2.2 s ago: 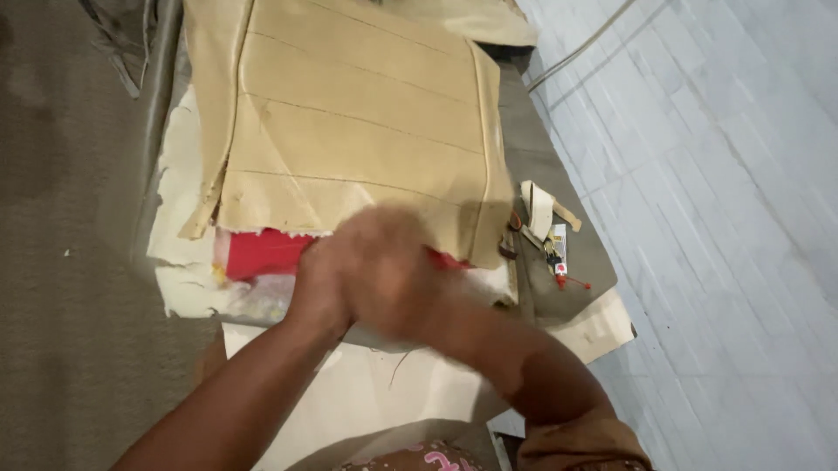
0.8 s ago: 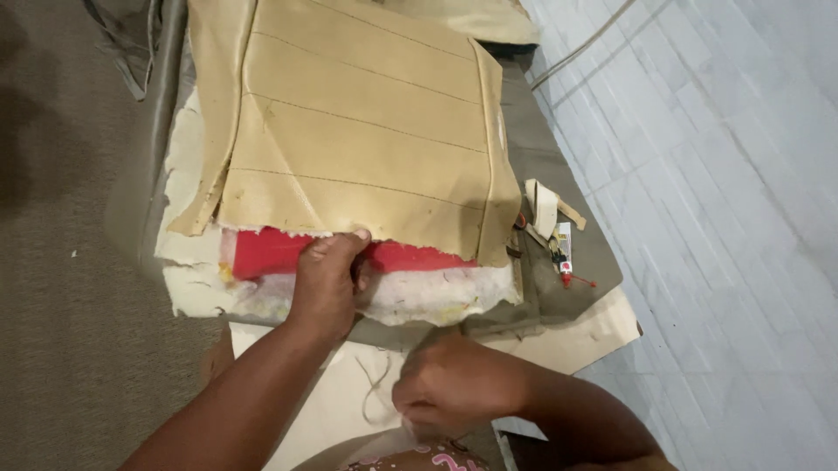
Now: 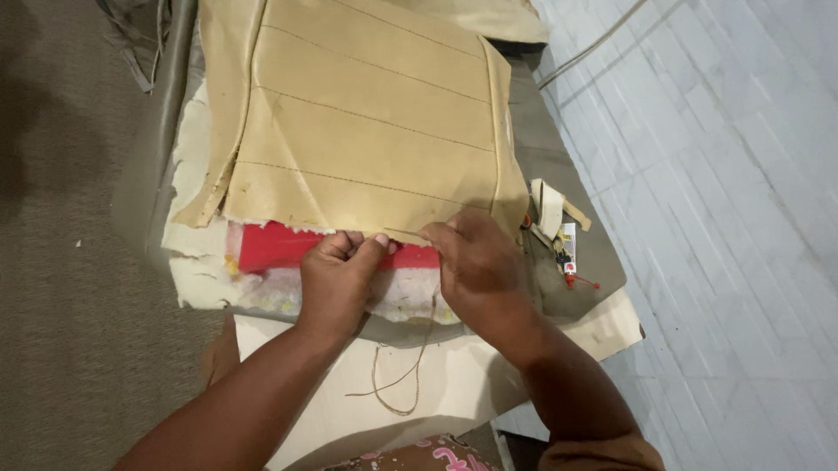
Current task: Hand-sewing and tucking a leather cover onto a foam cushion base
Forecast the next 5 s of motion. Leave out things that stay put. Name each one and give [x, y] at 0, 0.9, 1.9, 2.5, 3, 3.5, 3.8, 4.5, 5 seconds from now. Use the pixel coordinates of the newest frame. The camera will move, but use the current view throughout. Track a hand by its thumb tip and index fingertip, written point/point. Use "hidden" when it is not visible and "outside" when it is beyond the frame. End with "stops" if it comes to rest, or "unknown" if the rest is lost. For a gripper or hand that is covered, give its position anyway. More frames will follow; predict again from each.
sewing needle with thread: [409, 233] [385, 232] [304, 222] [427, 376] [369, 241] [405, 335] [449, 361] [468, 244] [461, 243]
left hand: [383, 236]/[383, 250] [348, 223]/[355, 246] [337, 233]/[345, 244] [344, 224]/[345, 258] [354, 221]/[361, 249] [350, 220]/[353, 249] [361, 218]/[368, 249] [444, 252]/[438, 275] [445, 248]/[437, 274]
right hand: [431, 236]/[425, 237] [398, 226]/[393, 232] [328, 215]/[341, 211] [419, 368]/[424, 369] [360, 242]/[363, 249] [387, 339]/[398, 341] [455, 364]/[440, 344] [493, 244]/[488, 243] [477, 248]/[466, 241]

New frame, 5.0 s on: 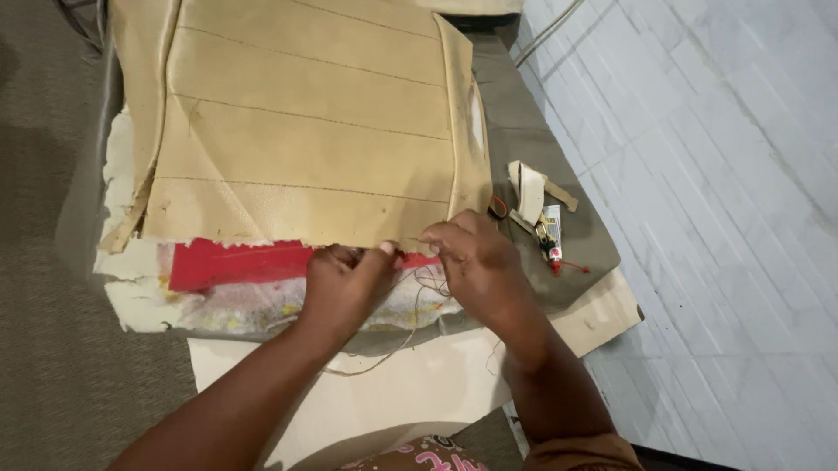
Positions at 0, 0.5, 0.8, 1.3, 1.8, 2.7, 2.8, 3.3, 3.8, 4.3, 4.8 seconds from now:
sewing needle with thread: [418, 241] [418, 239] [401, 239] [356, 231] [300, 412] [389, 310] [393, 365] [404, 250] [401, 245] [392, 236] [368, 236]
left hand: [404, 247]/[399, 275] [393, 235]/[389, 264] [389, 241]/[395, 266] [382, 239]/[385, 263] [385, 240]/[385, 264] [355, 229]/[369, 282] [368, 234]/[371, 285] [383, 252]/[377, 279] [384, 249]/[378, 276] [346, 237]/[351, 252] [354, 236]/[358, 248]
right hand: [436, 245]/[423, 238] [431, 242]/[421, 239] [418, 235]/[408, 225] [402, 233]/[399, 219] [322, 390]/[323, 396] [376, 311]/[384, 317] [366, 362]/[377, 366] [438, 256]/[416, 249] [430, 248]/[421, 251] [411, 239]/[399, 235] [372, 232]/[373, 220]

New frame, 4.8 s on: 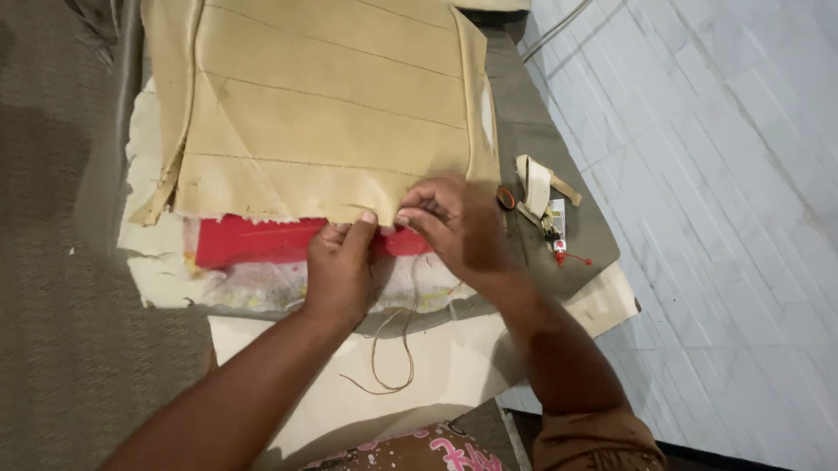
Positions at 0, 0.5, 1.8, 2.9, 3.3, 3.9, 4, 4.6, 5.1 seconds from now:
sewing needle with thread: [392, 217] [330, 235] [383, 344] [395, 216] [382, 218] [382, 208] [381, 206] [340, 202] [335, 207]
left hand: [373, 219]/[376, 231] [380, 246]/[376, 247] [360, 210]/[369, 253] [380, 221]/[383, 241] [379, 220]/[376, 246] [342, 206]/[355, 223] [342, 207]/[357, 223] [338, 213]/[341, 225] [348, 221]/[353, 230]
right hand: [394, 214]/[397, 202] [338, 237]/[345, 233] [384, 336]/[408, 356] [433, 218]/[420, 223] [405, 218]/[392, 221] [398, 207]/[391, 210] [396, 205]/[389, 209] [375, 206]/[370, 200] [335, 204]/[344, 201]

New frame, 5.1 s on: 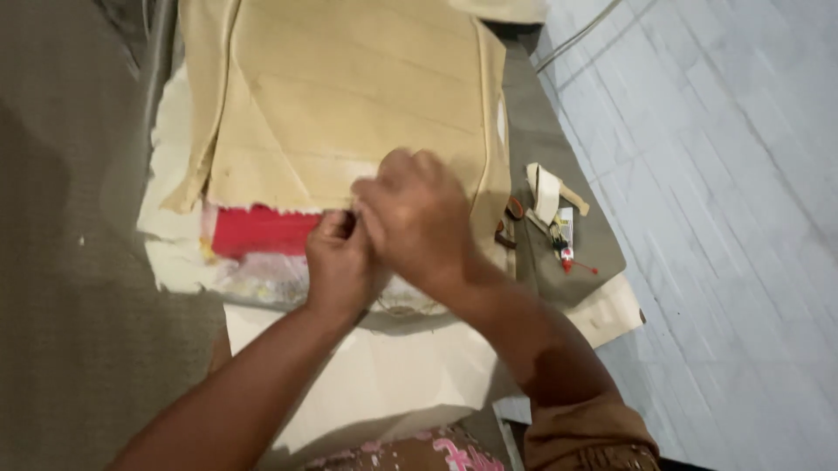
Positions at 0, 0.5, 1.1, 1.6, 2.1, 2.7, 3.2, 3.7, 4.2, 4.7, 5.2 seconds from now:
sewing needle with thread: [355, 201] [431, 359] [383, 214] [402, 357] [382, 209] [370, 208] [380, 212] [368, 207] [366, 206] [324, 192] [313, 184]
left hand: [363, 218]/[367, 227] [384, 207]/[380, 229] [335, 210]/[337, 233] [341, 205]/[343, 228] [364, 219]/[364, 225] [359, 218]/[357, 223] [357, 219]/[354, 222] [352, 214]/[352, 221] [331, 197]/[337, 218] [336, 210]/[337, 213] [331, 208]/[341, 212]
right hand: [355, 198]/[364, 196] [410, 345]/[406, 346] [353, 225]/[377, 213] [402, 351]/[405, 343] [413, 213]/[408, 219] [411, 219]/[397, 220] [422, 220]/[404, 220] [392, 207]/[379, 215] [381, 205]/[371, 206] [364, 201]/[366, 195] [310, 192]/[324, 186]

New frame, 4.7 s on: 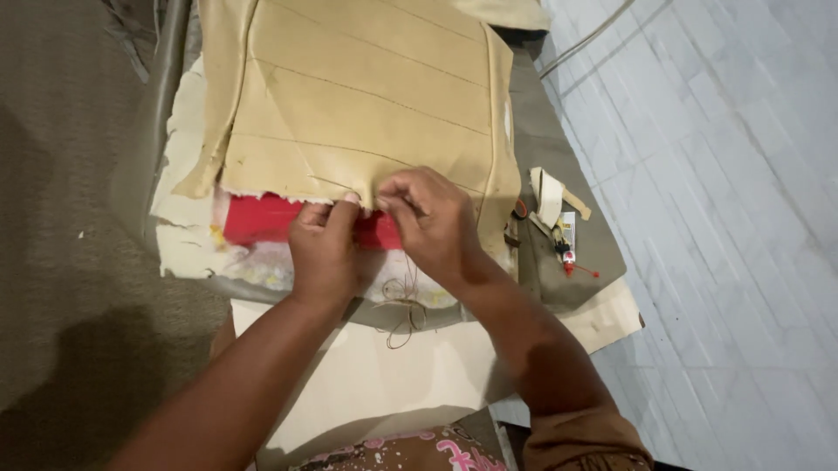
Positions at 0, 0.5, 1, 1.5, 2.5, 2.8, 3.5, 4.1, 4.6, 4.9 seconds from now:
sewing needle with thread: [338, 184] [329, 176] [437, 197] [445, 260] [568, 289] [567, 208] [567, 230] hidden hidden hidden
left hand: [346, 204]/[348, 208] [341, 203]/[351, 207] [346, 198]/[341, 221] [345, 199]/[341, 213] [341, 196]/[338, 222] [357, 201]/[351, 224] [348, 200]/[342, 229] [354, 197]/[349, 222] stops
right hand: [377, 195]/[379, 189] [326, 183]/[339, 178] [441, 206]/[444, 214] [438, 271]/[445, 269] [550, 285]/[555, 283] [568, 207]/[570, 211] [565, 249]/[573, 234] [524, 210]/[528, 199] [523, 203]/[519, 196] [570, 214]/[575, 211]

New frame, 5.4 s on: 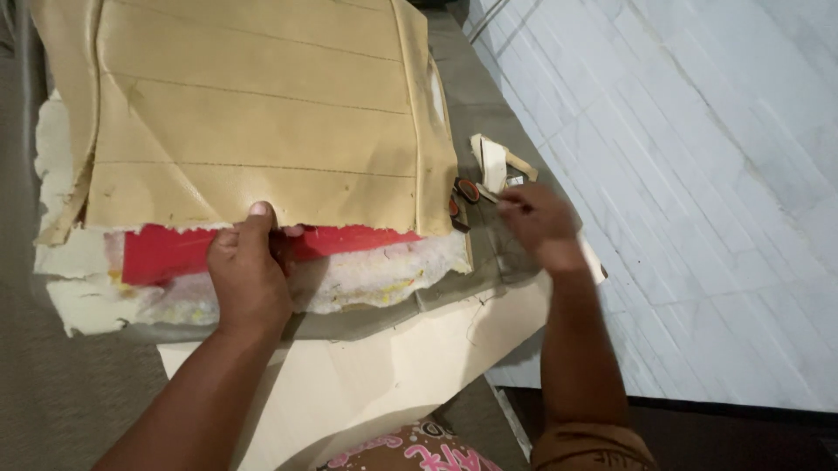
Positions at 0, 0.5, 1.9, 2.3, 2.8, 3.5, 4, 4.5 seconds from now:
foam cushion with tan leather cover: [259, 113] [259, 110] [266, 119] [256, 115] [263, 117] [258, 120] [272, 123] [296, 123]
scissors with black and orange handles: [462, 201] [458, 200] [470, 187] [486, 188] [501, 195] [525, 203] stops
left hand: [263, 206]/[267, 231] [264, 205]/[271, 231] [389, 262]/[397, 220] [374, 237]/[385, 209] [378, 233]/[383, 221] [376, 229]/[381, 222] [378, 234]/[381, 229] [375, 255]/[376, 247]
right hand: [500, 205]/[499, 194] [475, 197]/[472, 190] [475, 183]/[471, 176] [471, 204]/[491, 173] [458, 134]/[449, 126] [428, 87]/[424, 111] [437, 80]/[436, 99] [453, 142]/[452, 129]

